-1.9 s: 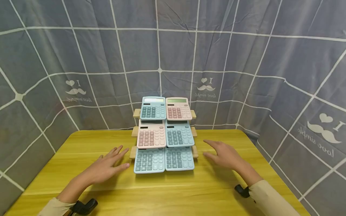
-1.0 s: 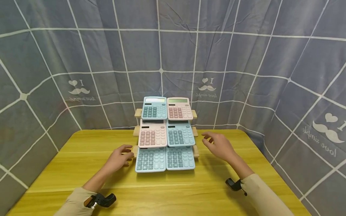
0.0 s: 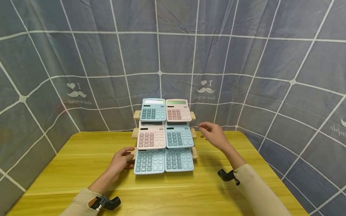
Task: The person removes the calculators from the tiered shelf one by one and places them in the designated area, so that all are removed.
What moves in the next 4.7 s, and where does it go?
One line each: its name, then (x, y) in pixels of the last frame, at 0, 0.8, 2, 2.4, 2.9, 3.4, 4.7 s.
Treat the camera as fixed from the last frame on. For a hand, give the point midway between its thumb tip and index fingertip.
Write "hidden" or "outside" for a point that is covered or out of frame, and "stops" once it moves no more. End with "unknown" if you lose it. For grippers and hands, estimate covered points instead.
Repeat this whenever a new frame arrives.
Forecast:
right hand: (197, 127) (195, 117) (190, 116) (189, 116) (188, 117) stops

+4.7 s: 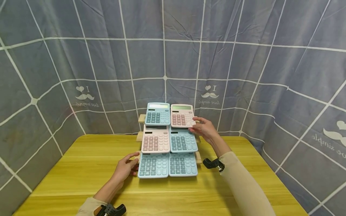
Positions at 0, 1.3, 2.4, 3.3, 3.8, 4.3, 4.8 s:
pink calculator: (183, 116) (190, 115) (204, 116) (213, 119) (219, 123) (224, 127) (228, 132)
right hand: (191, 122) (199, 121) (214, 121) (224, 126) (230, 129) (235, 134) (239, 139)

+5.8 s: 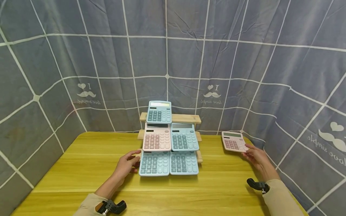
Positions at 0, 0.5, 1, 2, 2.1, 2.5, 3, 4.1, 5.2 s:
right hand: (245, 149) (245, 150) (247, 150) (247, 150) (246, 150) (245, 150) (245, 150) (241, 139) (215, 122)

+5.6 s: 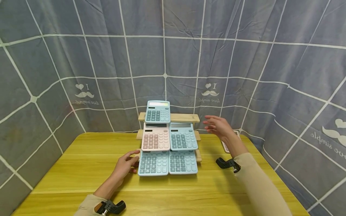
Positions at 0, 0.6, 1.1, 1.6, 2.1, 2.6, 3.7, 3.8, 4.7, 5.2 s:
right hand: (205, 118) (191, 115) (180, 116) (173, 116) (167, 118) (166, 119) (168, 118) stops

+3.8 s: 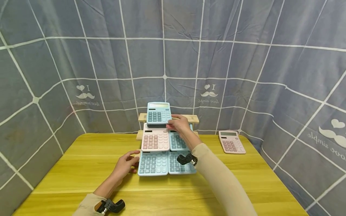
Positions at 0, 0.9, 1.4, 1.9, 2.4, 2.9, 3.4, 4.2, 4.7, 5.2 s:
light blue calculator: (159, 113) (160, 114) (160, 115) (160, 115) (160, 114) (160, 115) (163, 114) (173, 112) (183, 111) (193, 112)
right hand: (168, 119) (168, 119) (168, 120) (167, 120) (167, 121) (167, 120) (171, 119) (181, 116) (192, 116) (203, 117)

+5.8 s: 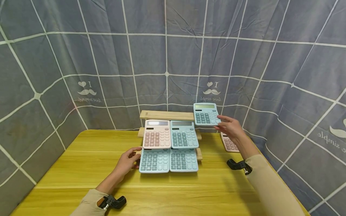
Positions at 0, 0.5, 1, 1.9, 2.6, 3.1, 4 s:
light blue calculator: (207, 114) (215, 117) (216, 125) (211, 136) stops
right hand: (217, 120) (225, 123) (225, 130) (219, 142) (220, 144) (221, 145) (224, 145)

